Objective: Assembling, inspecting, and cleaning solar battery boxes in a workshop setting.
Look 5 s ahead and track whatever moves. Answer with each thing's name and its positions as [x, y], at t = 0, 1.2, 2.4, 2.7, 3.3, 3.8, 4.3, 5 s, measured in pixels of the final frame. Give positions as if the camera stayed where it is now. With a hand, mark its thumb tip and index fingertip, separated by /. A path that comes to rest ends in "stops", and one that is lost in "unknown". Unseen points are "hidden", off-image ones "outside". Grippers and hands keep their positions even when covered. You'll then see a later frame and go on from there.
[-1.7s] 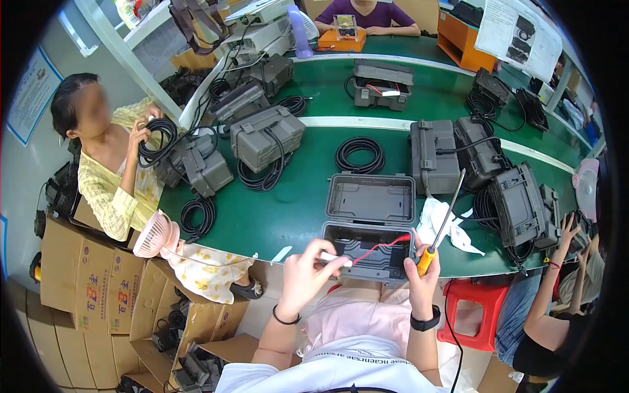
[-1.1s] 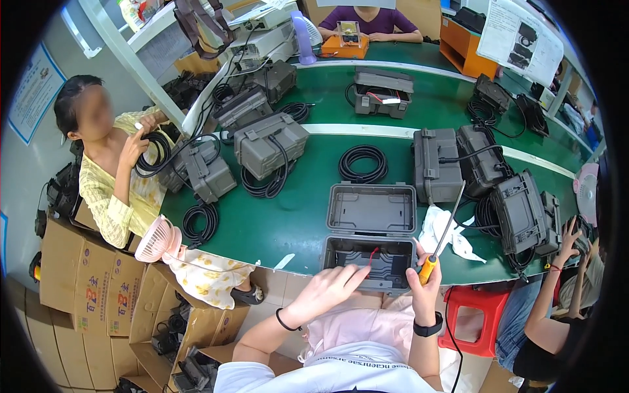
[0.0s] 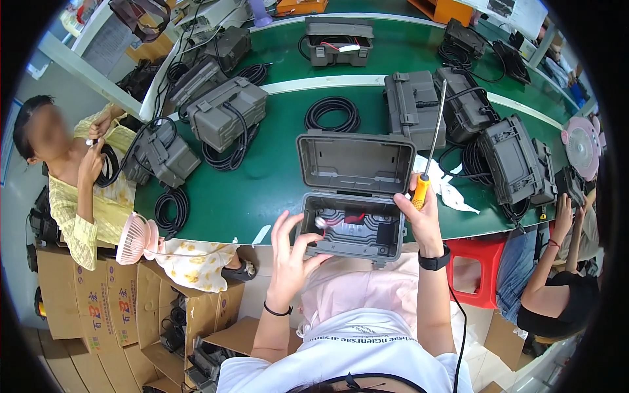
yellow-handled screwdriver: [422, 188] [428, 182] [420, 164] [405, 148] [403, 151] [412, 160] [419, 241] [406, 252]
gray battery box: [354, 203] [355, 198] [357, 191] [353, 179] [352, 176] [358, 173] [351, 177] [343, 180]
left hand: [328, 253]/[317, 236] [337, 216]/[313, 196] [342, 233]/[328, 202] [338, 220]/[315, 177] [332, 207]/[322, 173] [349, 178]/[345, 165] [351, 164]/[352, 145] [321, 198]/[301, 166]
right hand: [395, 198]/[410, 188] [398, 192]/[418, 181] [395, 167]/[407, 166] [383, 151]/[394, 152] [378, 157]/[384, 142] [402, 174]/[405, 148] [412, 248]/[422, 221] [406, 260]/[407, 252]

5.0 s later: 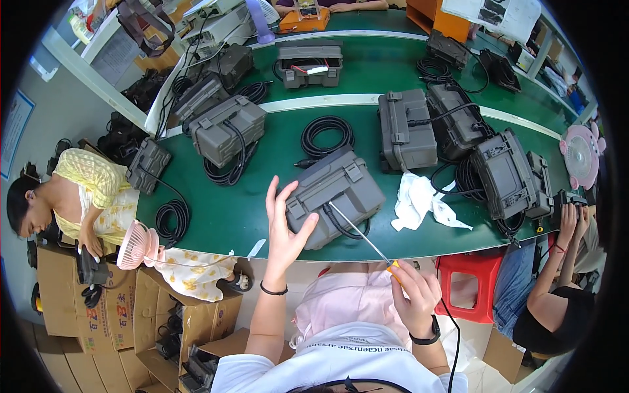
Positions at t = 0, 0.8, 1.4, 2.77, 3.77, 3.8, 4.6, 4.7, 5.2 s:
yellow-handled screwdriver: [395, 268] [386, 274] [376, 271] [399, 240] [393, 224] [391, 224] [394, 225] [393, 223] [402, 224]
gray battery box: [334, 198] [317, 199] [315, 195] [216, 195] [212, 200] stops
gray battery box: [310, 64] [310, 64] [310, 64] [310, 64] [310, 64] [310, 64] [310, 64] [327, 28] [429, 96]
coiled black cable: [327, 137] [327, 137] [327, 137] [327, 137] [201, 126] [191, 133] [202, 162] stops
red wire with white connector: [316, 71] [316, 71] [316, 71] [316, 71] [316, 71] [316, 71] [348, 99] [351, 101] [363, 114]
left hand: [314, 215]/[294, 184] [313, 222]/[296, 195] [307, 217]/[286, 193] [211, 233]/[191, 224] [242, 139]/[224, 123] [224, 140]/[201, 128] [300, 84]/[302, 77] [298, 84]/[300, 77] [335, 157]/[346, 139]
right hand: [396, 276]/[395, 268] [393, 274]/[380, 258] [373, 282]/[367, 265] [391, 242]/[394, 225] [389, 225]/[390, 209] [388, 225]/[388, 210] [389, 226]/[392, 212] [389, 223]/[392, 209] [395, 224]/[402, 206]

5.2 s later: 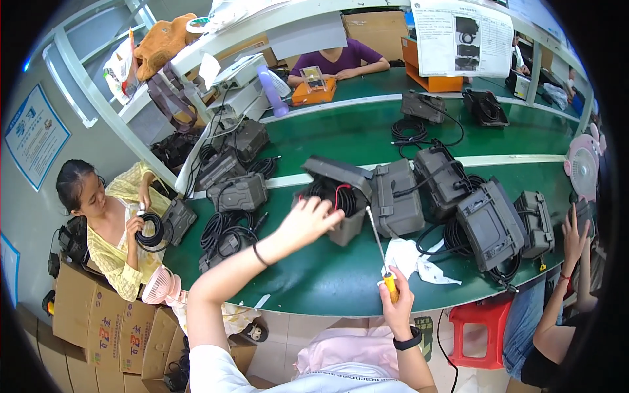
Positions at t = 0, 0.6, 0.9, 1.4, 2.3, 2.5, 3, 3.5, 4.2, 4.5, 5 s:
yellow-handled screwdriver: [390, 284] [394, 298] [400, 304] [397, 311] [403, 322] [403, 325] [404, 320] [402, 321] stops
gray battery box: [336, 198] [329, 293] [332, 293] [326, 292] [331, 289] [332, 291] [335, 285] [334, 285] [331, 288] stops
coiled black cable: [329, 195] [330, 300] [338, 297] [341, 308] [272, 254] [273, 271] stops
red wire with white connector: [341, 194] [349, 293] [337, 321] [308, 353] [291, 335] [288, 339] [289, 346] [302, 294] [332, 315] [324, 312] [332, 309]
left hand: [330, 228]/[338, 212] [360, 326]/[368, 312] [351, 336]/[351, 309] [328, 323]/[329, 287] [240, 270]/[239, 258] [238, 274]/[229, 263] [307, 335]/[300, 318] [315, 307]/[312, 278] [295, 314]/[292, 306] [307, 319]/[309, 315] [314, 308]/[312, 310]
right hand: [383, 285]/[390, 268] [376, 309]/[392, 282] [381, 315]/[397, 287] [378, 318]/[394, 296] [382, 316]/[409, 307] [382, 319]/[409, 310] [385, 314]/[412, 303] [383, 315]/[409, 305] [382, 317]/[409, 304] [382, 317]/[410, 304] [378, 315]/[405, 303]

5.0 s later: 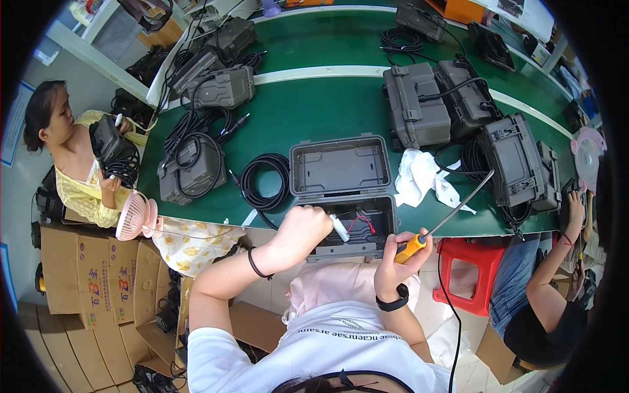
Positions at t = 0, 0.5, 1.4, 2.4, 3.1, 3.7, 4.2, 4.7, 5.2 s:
yellow-handled screwdriver: [413, 246] [411, 246] [416, 246] [420, 180] [430, 196] [399, 200] [398, 200] [397, 196] [412, 197]
gray battery box: [343, 199] [342, 199] [343, 201] [343, 201] [342, 194] [342, 188] [342, 187] [341, 186] [340, 181]
left hand: [312, 226]/[311, 229] [317, 224]/[315, 226] [253, 259]/[260, 249] [315, 254]/[330, 240] [324, 221]/[280, 194] [317, 201]/[289, 176] [305, 186]/[292, 167] [324, 215]/[306, 170] [315, 222]/[313, 199]
right hand: [389, 237]/[421, 227] [387, 238]/[418, 227] [392, 238]/[425, 226] [403, 180]/[415, 159] [406, 198]/[424, 177] [378, 199]/[397, 181] [377, 199]/[396, 180] [377, 197]/[394, 176] [391, 193]/[411, 175]

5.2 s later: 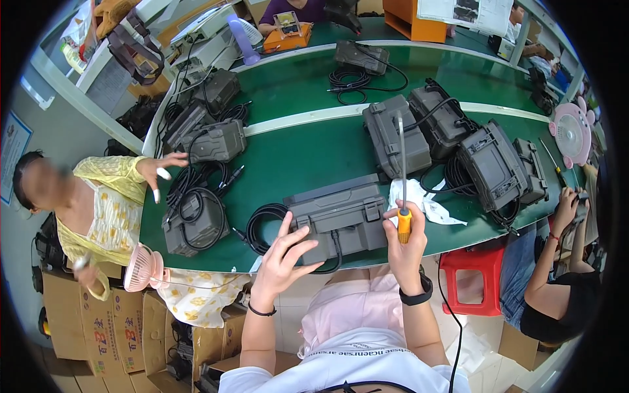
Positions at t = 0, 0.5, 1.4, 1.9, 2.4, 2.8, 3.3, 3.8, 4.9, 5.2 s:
yellow-handled screwdriver: [404, 222] [387, 212] [392, 211] [392, 204] [396, 209] [397, 208] [392, 209] [391, 215] [400, 211] [433, 218]
gray battery box: [337, 219] [335, 219] [337, 227] [336, 227] [353, 222] [351, 219] [348, 218] [343, 221] [331, 227] [310, 214]
left hand: [319, 260]/[314, 239] [318, 261]/[312, 244] [317, 273]/[311, 264] [316, 273]/[310, 261] [352, 241]/[342, 207] [365, 232]/[351, 189] [359, 224]/[348, 187] [355, 232]/[367, 211] [344, 210]/[348, 175] [332, 250]/[290, 232]
right hand: [384, 222]/[400, 203] [373, 217]/[381, 194] [374, 218]/[386, 192] [369, 214]/[384, 187] [369, 221]/[388, 189] [370, 223]/[390, 189] [366, 221]/[387, 191] [364, 228]/[385, 197] [385, 216]/[393, 193] [419, 233]/[428, 203]

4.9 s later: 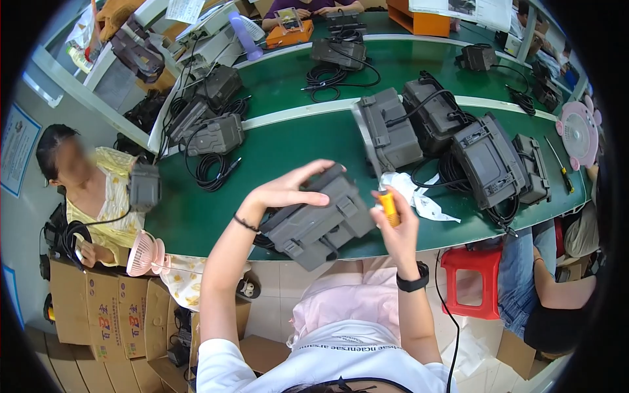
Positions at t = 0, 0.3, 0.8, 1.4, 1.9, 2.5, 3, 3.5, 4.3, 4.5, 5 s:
yellow-handled screwdriver: [388, 205] [420, 214] [467, 241] [509, 273] [497, 258] [499, 257] [487, 209] [449, 161] [444, 164] [451, 164] [469, 156]
gray battery box: [316, 218] [293, 204] [334, 215] [333, 222] [332, 220] [332, 219] [330, 205] [331, 200] [331, 199] [332, 203] [329, 193]
left hand: [328, 202]/[337, 168] [315, 240]/[271, 220] [348, 250]/[321, 235] [347, 255]/[318, 243] [342, 252]/[316, 237] [338, 249]/[318, 232] [340, 238]/[317, 210] [343, 234]/[321, 200] [343, 233]/[320, 198] [344, 239]/[320, 204] [342, 231]/[318, 191]
right hand: [372, 209]/[383, 187] [406, 229]/[414, 198] [450, 290]/[474, 259] [540, 299]/[529, 254] [527, 286]/[515, 242] [529, 289]/[518, 233] [547, 241]/[506, 182] [517, 149]/[440, 127] [514, 162]/[436, 107] [507, 155]/[440, 115] [535, 150]/[468, 122]

